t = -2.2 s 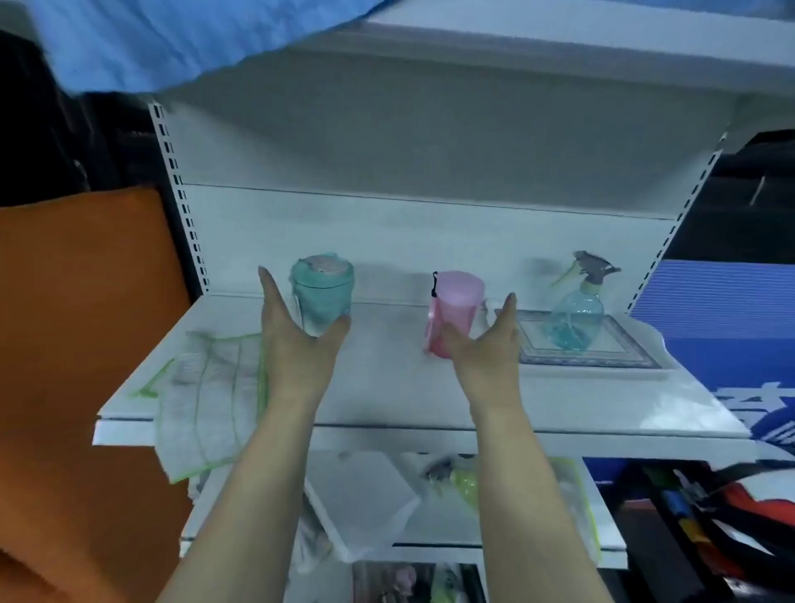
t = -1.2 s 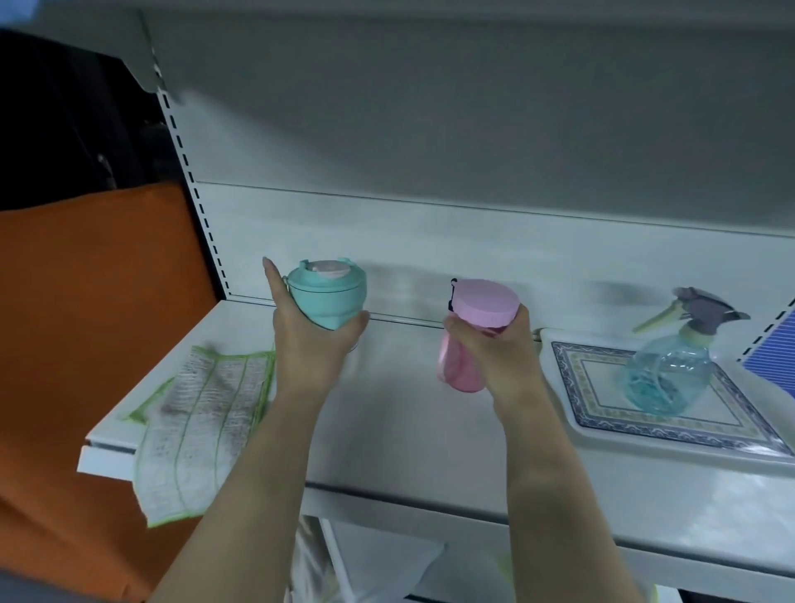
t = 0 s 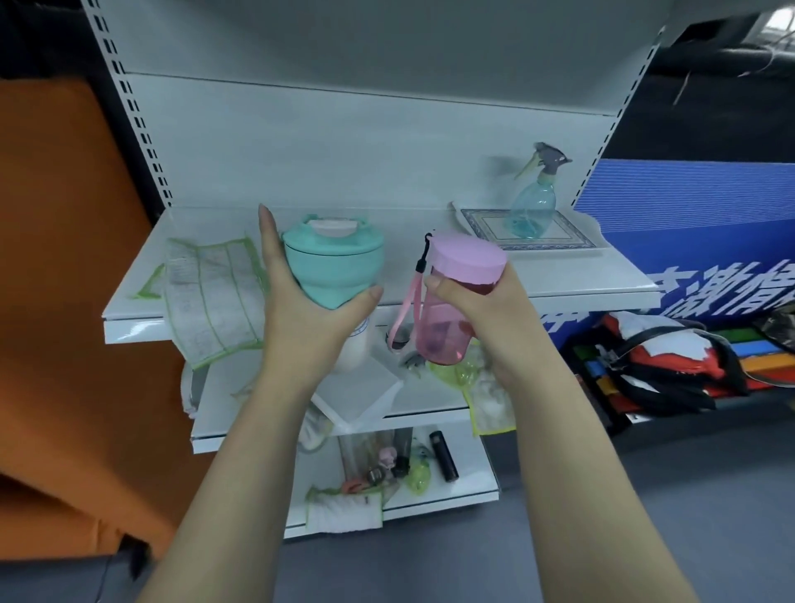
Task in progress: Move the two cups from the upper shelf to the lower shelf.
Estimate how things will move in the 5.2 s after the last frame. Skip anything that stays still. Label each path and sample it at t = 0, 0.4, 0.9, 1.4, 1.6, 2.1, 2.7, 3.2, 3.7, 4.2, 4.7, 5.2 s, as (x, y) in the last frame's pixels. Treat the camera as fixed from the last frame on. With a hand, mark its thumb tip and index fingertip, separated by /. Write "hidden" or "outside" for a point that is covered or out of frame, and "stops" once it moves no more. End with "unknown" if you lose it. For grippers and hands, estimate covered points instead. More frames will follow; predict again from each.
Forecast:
teal lidded cup: (337, 283) (395, 340) (484, 433) (500, 400) (505, 393) (516, 370) (491, 353) (491, 352) (488, 358) (491, 362) stops
pink cup with strap: (455, 298) (495, 356) (552, 437) (572, 407) (575, 400) (552, 379) (520, 352) (512, 346) (511, 345) (519, 331) (488, 302) (480, 297)
left hand: (372, 290)/(265, 211) (436, 339)/(327, 278) (524, 425)/(419, 382) (536, 401)/(483, 362) (538, 396)/(490, 360) (547, 372)/(508, 348) (510, 357)/(484, 336) (507, 351)/(482, 333) (505, 357)/(478, 337) (507, 359)/(485, 342) (505, 361)/(489, 353) (516, 365)/(484, 337)
right hand: (429, 280)/(450, 254) (480, 346)/(476, 320) (542, 432)/(534, 398) (562, 391)/(563, 373) (565, 388)/(572, 375) (548, 371)/(556, 356) (517, 347)/(521, 334) (513, 340)/(517, 332) (512, 341)/(516, 330) (513, 329)/(522, 312) (487, 308)/(502, 288) (483, 318)/(489, 293)

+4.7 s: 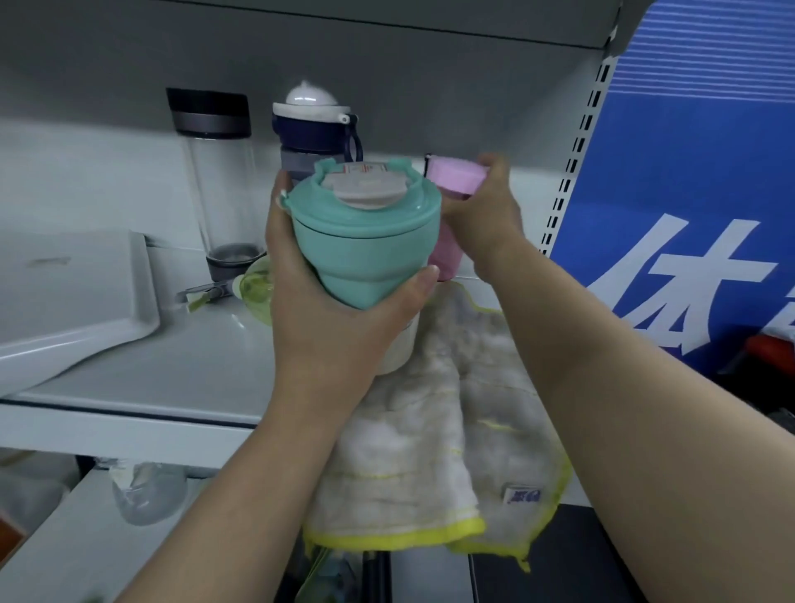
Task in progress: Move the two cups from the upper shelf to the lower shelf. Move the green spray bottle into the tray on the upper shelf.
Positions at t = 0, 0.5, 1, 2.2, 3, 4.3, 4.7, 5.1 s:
teal lidded cup: (365, 267) (392, 276) (399, 271) (494, 233) (509, 220) stops
pink cup with strap: (450, 211) (428, 190) (425, 227) stops
green spray bottle: (253, 291) (253, 291) (253, 291) (284, 281) (284, 292) hidden hidden hidden
grey cloth with yellow trim: (429, 435) (429, 435) (429, 435) (429, 435) (419, 422) (434, 515) hidden hidden
left hand: (427, 281)/(329, 193) (454, 289)/(356, 188) (459, 282)/(367, 182) (344, 291)/(336, 256) (343, 318)/(314, 253) unknown
right hand: (426, 189)/(475, 159) (403, 193)/(447, 177) (372, 262)/(435, 124) (468, 193)/(546, 151) (432, 354)/(462, 348) unknown

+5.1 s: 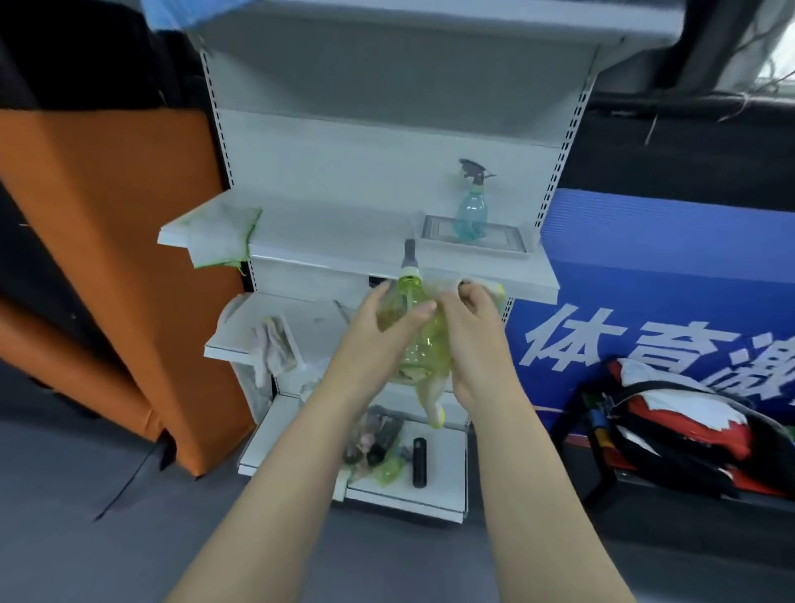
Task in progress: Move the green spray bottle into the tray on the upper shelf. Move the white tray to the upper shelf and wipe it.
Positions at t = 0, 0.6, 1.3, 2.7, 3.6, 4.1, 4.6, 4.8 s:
green spray bottle: (412, 326) (370, 219) (461, 191) (504, 216) stops
grey cloth with yellow trim: (437, 379) (378, 256) (330, 209) stops
left hand: (435, 304)/(389, 268) (396, 222)/(348, 193) (475, 220)/(433, 166) (450, 215)/(446, 205) (319, 270)/(328, 262) (228, 308)/(239, 304) (250, 340)/(242, 339) (263, 342)/(250, 359)
right hand: (432, 291)/(429, 298) (400, 176)/(398, 175) (449, 203)/(459, 192) (502, 223)/(528, 213) (369, 263)/(367, 267) (286, 318)/(279, 319) (307, 333)/(314, 344) (314, 339)/(316, 354)

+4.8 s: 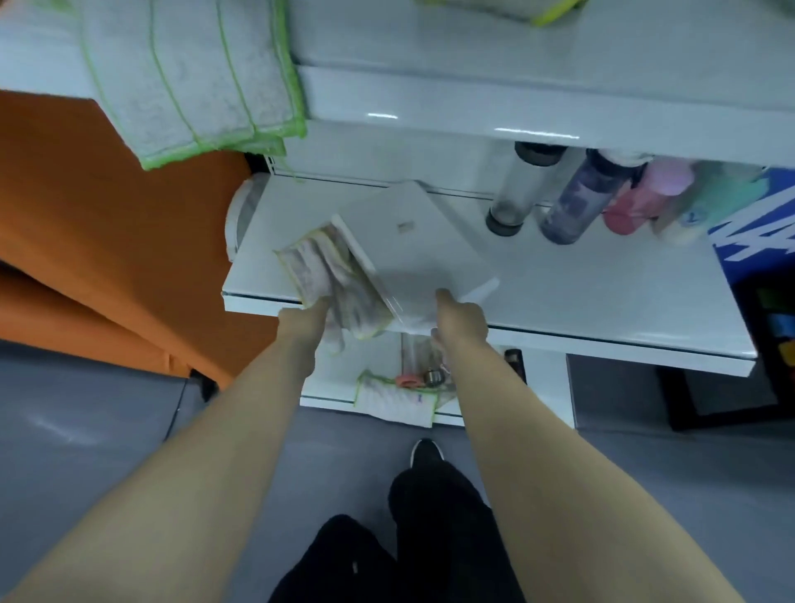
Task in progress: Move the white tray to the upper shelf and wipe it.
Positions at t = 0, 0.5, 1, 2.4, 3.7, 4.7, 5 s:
grey cloth with yellow trim: (522, 9) (522, 9) (522, 9) (522, 9) (522, 9) outside hidden
white cloth with thin yellow trim: (333, 283) (330, 285) (331, 291) hidden outside outside outside
white tray with blue pattern: (416, 252) (416, 253) (414, 237) hidden hidden hidden outside
left hand: (333, 294)/(310, 318) (324, 312)/(321, 320) (321, 316)/(329, 299) (363, 547)/(261, 489) outside outside unknown
right hand: (437, 288)/(436, 311) (417, 302)/(429, 309) (419, 271)/(418, 278) unknown

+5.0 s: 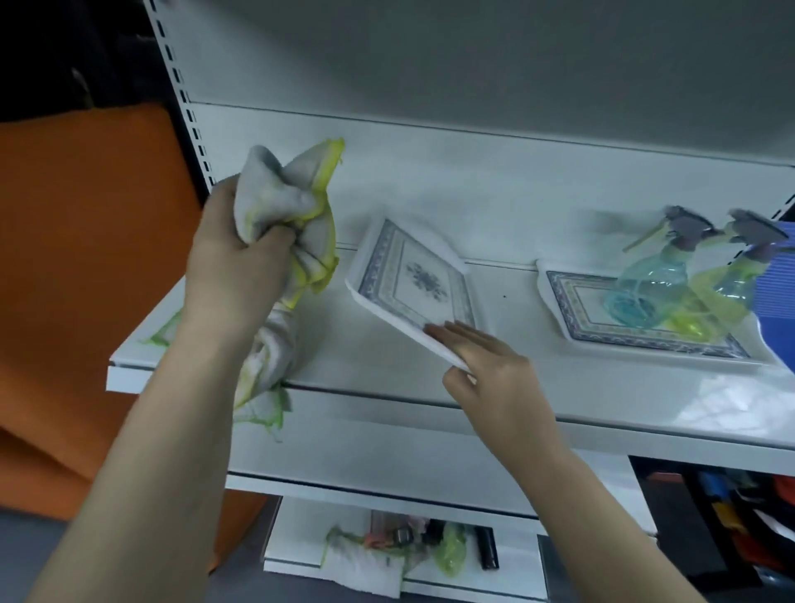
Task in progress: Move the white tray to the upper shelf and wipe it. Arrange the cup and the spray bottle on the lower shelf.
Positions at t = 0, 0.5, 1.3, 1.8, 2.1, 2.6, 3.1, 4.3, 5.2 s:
grey cloth with yellow trim: (292, 218) (420, 306) (402, 362) stops
white cloth with thin yellow trim: (267, 354) (267, 354) (217, 342) (222, 327) (287, 230) (374, 289) (382, 293) (413, 326) (413, 326)
white cloth with green trim: (258, 404) (258, 404) (258, 404) (168, 390) (235, 322) (328, 294) (322, 279) (344, 317) (344, 317)
white tray with blue pattern: (416, 286) (406, 329) (403, 342) stops
left hand: (282, 225)/(271, 180) (399, 314)/(426, 275) (209, 311)/(179, 281) (211, 296)/(196, 259) (256, 235)/(250, 198) (311, 306)/(307, 268) (371, 315)/(384, 309) (540, 582)/(530, 509) outside
right hand: (459, 369)/(428, 329) (435, 409)/(417, 385) (226, 328)/(266, 268) (223, 307)/(230, 289) (329, 199)/(321, 192) (408, 279)/(430, 258) (413, 280)/(421, 259) outside outside

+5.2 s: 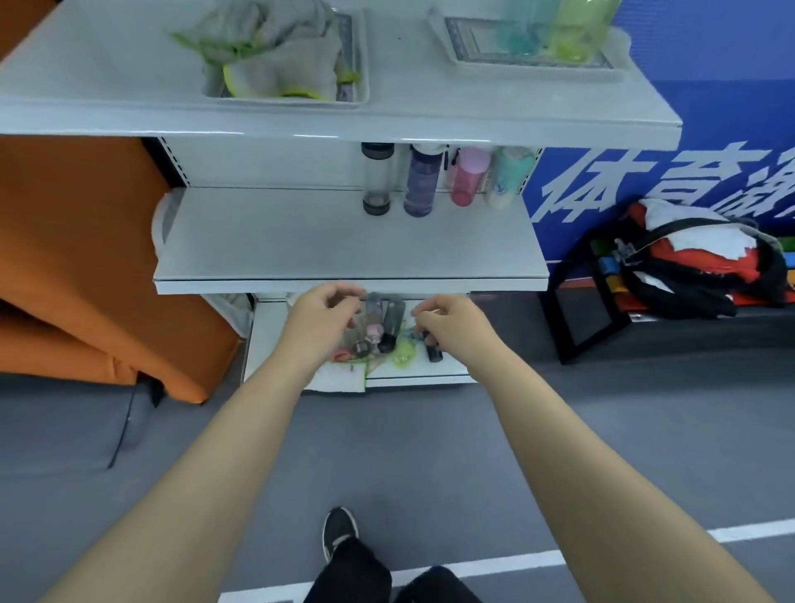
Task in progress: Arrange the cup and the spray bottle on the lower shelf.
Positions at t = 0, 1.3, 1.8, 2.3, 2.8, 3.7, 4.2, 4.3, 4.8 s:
clear bottle with coral lid: (347, 342) (347, 342) (347, 342) (347, 342) (334, 337) (333, 323) (332, 302) stops
left hand: (353, 298)/(366, 292) (330, 351)/(332, 341) (320, 357)/(312, 343) (314, 363)/(303, 352) (336, 351)/(326, 340) (322, 323)/(327, 319) (304, 329)/(308, 327) (303, 332)/(307, 330) (311, 336)/(313, 336)
right hand: (422, 316)/(412, 318) (357, 346)/(358, 345) (361, 338)/(358, 333) (341, 356)/(336, 343) (332, 360)/(326, 342) (336, 334)/(331, 303) (328, 300)/(331, 278) (327, 296)/(330, 278) (322, 295)/(325, 275)

